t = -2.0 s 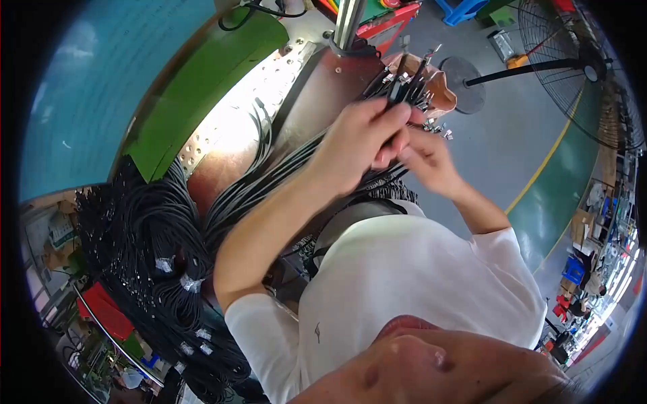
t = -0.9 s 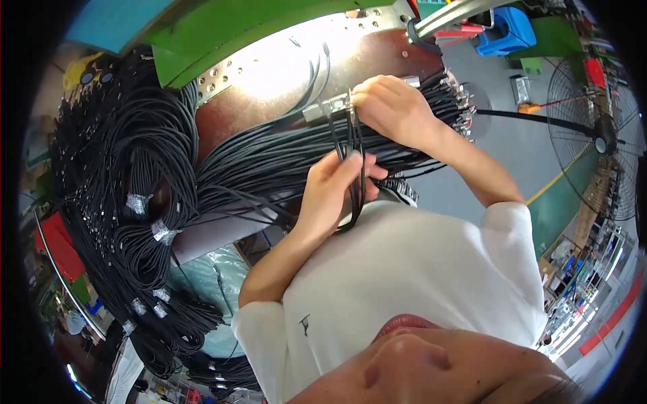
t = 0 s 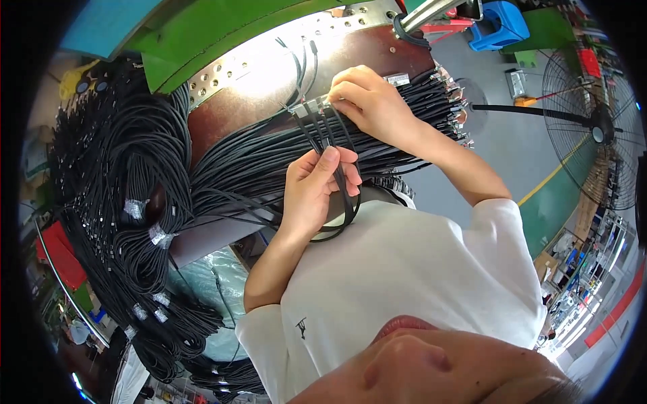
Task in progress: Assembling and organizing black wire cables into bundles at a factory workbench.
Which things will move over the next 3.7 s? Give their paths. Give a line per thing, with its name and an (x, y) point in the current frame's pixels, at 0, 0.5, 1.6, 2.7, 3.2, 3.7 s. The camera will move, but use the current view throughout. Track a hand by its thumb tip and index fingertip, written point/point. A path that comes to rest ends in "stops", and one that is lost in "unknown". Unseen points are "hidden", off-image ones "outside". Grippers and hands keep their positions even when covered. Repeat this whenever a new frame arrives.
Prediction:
bunch of four black cables: (332, 141) (339, 139) (367, 127) (378, 131) stops
bunch of four black cables: (303, 66) (303, 66) (303, 66) (295, 46) (296, 43) (298, 40)
slotted metal fixture bar: (349, 95) (351, 95) (362, 93) (357, 92) (357, 91) (363, 93)
left hand: (329, 146)/(353, 156) (344, 145)/(361, 159) (371, 130)/(406, 151) (260, 35)/(257, 27) (256, 9)/(278, 3) (269, 10)/(292, 13)
right hand: (341, 102)/(340, 94) (354, 97)/(348, 89) (376, 94)/(376, 86) (392, 92)/(391, 85) (391, 89)/(386, 82) outside

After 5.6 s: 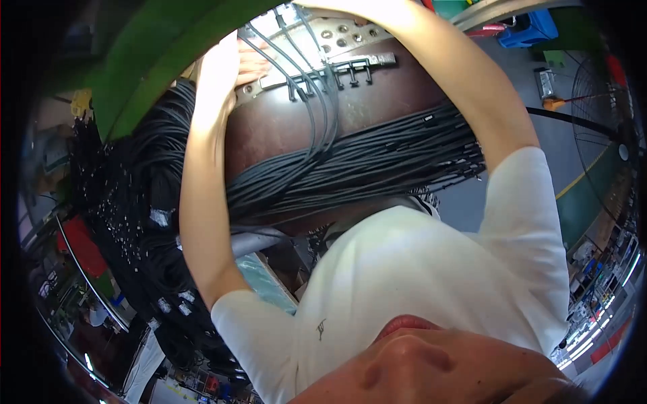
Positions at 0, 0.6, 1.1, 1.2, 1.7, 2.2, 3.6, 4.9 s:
bunch of four black cables: (308, 76) (316, 67) (317, 104) stops
long bundle of black cables: (354, 164) (354, 164) (354, 164) (354, 164) (354, 164) (354, 164) (336, 148) (327, 164)
left hand: (249, 27)/(253, 32) (252, 29)/(234, 14) (284, 251)/(287, 224) (297, 255)/(299, 245) (286, 226)/(276, 214) (285, 216)/(278, 206) (271, 205)/(236, 178) (448, 120)/(436, 131)
right hand: (306, 13)/(298, 5) (307, 8)/(302, 4) (495, 87)/(492, 65) (503, 128)/(508, 113) (451, 162)/(448, 150) (451, 155)/(448, 147) (431, 122)/(428, 72) (507, 121)/(511, 111)

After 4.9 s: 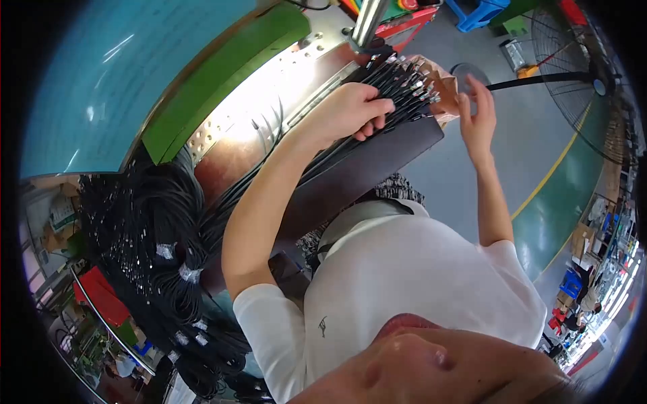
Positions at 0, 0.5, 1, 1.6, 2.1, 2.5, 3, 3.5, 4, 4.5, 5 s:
bunch of four black cables: (379, 106) (343, 135) (296, 154) (312, 155) (263, 184) (308, 162) (320, 155) (317, 154) (323, 151) (331, 145) (323, 143)
slotted metal fixture bar: (318, 96) (318, 96) (322, 97) (330, 114) (333, 114) (331, 114) (327, 116) (330, 114) (330, 113) (329, 114) (338, 110)
left hand: (388, 109)/(382, 124) (352, 149)/(362, 147) (301, 165)/(320, 157) (311, 159)/(334, 156) (275, 184)/(298, 175) (305, 171)/(334, 171) (322, 165)/(350, 167) (310, 168)/(340, 170) (320, 160)/(348, 169) (334, 151)/(361, 164) (315, 151)/(331, 149)
right hand: (459, 95)/(462, 85) (340, 102)/(324, 120) (320, 118)/(308, 99) (329, 137)/(311, 130) (323, 120)/(315, 118) (319, 130)/(315, 125) (319, 126)/(312, 118) (328, 119)/(323, 115) (327, 117)/(323, 113) (347, 112)/(333, 106) (352, 104)/(342, 95)

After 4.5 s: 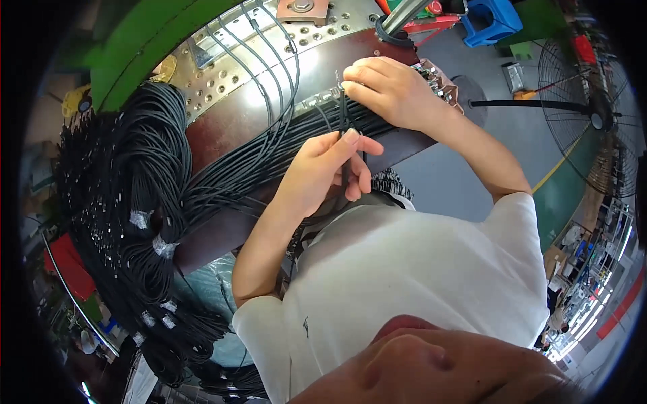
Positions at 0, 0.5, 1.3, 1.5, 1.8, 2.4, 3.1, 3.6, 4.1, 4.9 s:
bunch of four black cables: (275, 73) (275, 73) (275, 73) (275, 73) (275, 73) (275, 73) (253, 74) hidden hidden hidden
bunch of four black cables: (344, 121) (335, 119) (347, 116) (347, 110) (370, 124) (359, 124) (353, 133) (353, 133) (260, 76) (286, 70)
slotted metal fixture bar: (342, 92) (351, 89) (347, 91) (350, 87) (356, 87) (351, 87) (337, 96) (337, 96) hidden hidden
left hand: (349, 127)/(371, 147) (330, 123)/(343, 126) (349, 118)/(382, 140) (346, 112)/(382, 135) (357, 108)/(364, 109) (227, 83)/(229, 69) (259, 64)/(284, 66) (143, 196)/(175, 188) (245, 48)/(264, 55) (223, 41)/(221, 29)
right hand: (364, 92)/(352, 83) (367, 87)/(361, 75) (360, 89)/(359, 81) (367, 82)/(361, 72) (373, 85)/(370, 77) (373, 68)/(360, 60) (268, 24)/(261, 18) (336, 78)/(326, 59) (256, 33)/(247, 27) (251, 31)/(246, 26)

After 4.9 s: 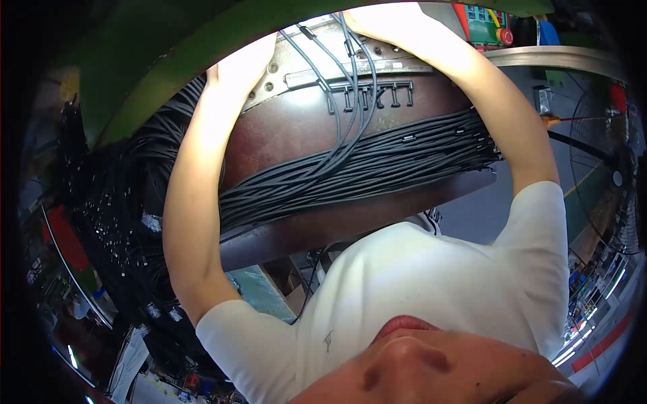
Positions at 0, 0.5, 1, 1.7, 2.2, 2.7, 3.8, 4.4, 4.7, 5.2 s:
bunch of four black cables: (339, 71) (333, 68) (335, 76) (335, 76) (335, 76) (315, 100) (380, 104) stops
bunch of four black cables: hidden hidden hidden hidden hidden hidden (433, 154) (484, 181) (421, 169) (393, 175)
slotted metal fixture bar: (359, 71) (359, 71) (359, 71) (359, 71) (359, 71) (359, 71) (403, 88) (392, 94) (417, 129) (407, 131)
black plastic runner: (371, 94) (371, 94) (371, 94) (371, 94) (371, 94) (487, 100) hidden hidden hidden hidden
left hand: (269, 25)/(269, 9) (274, 23)/(251, 11) (297, 255)/(294, 244) (280, 228)/(275, 216) (360, 271)/(369, 238) (289, 192)/(274, 159) (449, 158)/(420, 171) (491, 195)/(485, 207) (434, 183)/(440, 189) (392, 184)/(409, 189)
right hand: (309, 19)/(302, 11) (345, 5)/outside (498, 160)/(502, 144) (443, 170)/(444, 165) (511, 125)/(512, 114) (505, 109)/(509, 98) (404, 85)/(395, 70) (408, 95)/(399, 82) (451, 129)/(438, 121) (414, 139)/(411, 132)

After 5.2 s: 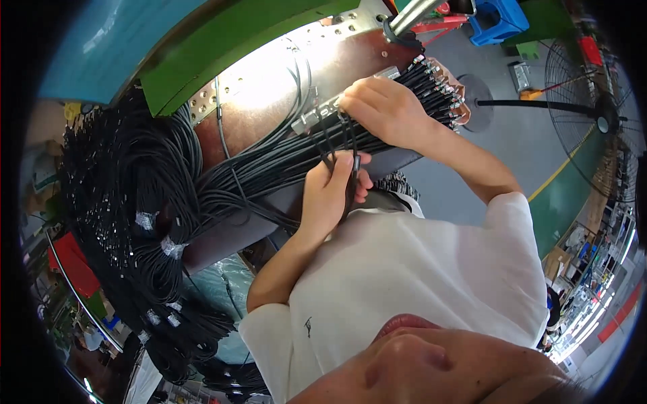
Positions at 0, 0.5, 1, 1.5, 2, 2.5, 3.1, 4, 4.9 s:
bunch of four black cables: (301, 81) (301, 81) (301, 81) (301, 81) (301, 81) (301, 81) (293, 55) (192, 174) hidden
bunch of four black cables: (339, 143) (312, 150) (339, 150) (339, 138) (360, 125) (373, 128) (371, 133) (366, 146) (258, 83)
slotted metal fixture bar: hidden hidden hidden hidden hidden hidden hidden (273, 38) (292, 79)
black plastic runner: hidden hidden hidden hidden hidden hidden hidden (276, 44) (300, 82)
left hand: (337, 150)/(359, 156) (308, 154)/(343, 160) (344, 149)/(371, 165) (352, 141)/(375, 176) (359, 129)/(378, 149) (375, 145)/(364, 157) (227, 36)/(252, 32) (154, 158)/(167, 176) (223, 28)/(233, 32)
right hand: (355, 109)/(345, 101) (335, 111)/(333, 105) (341, 119)/(334, 109) (356, 102)/(352, 95) (369, 92)/(366, 87) (380, 85)/(376, 79) (376, 87)/(364, 77) (296, 34)/(295, 33) (262, 35)/(254, 26)

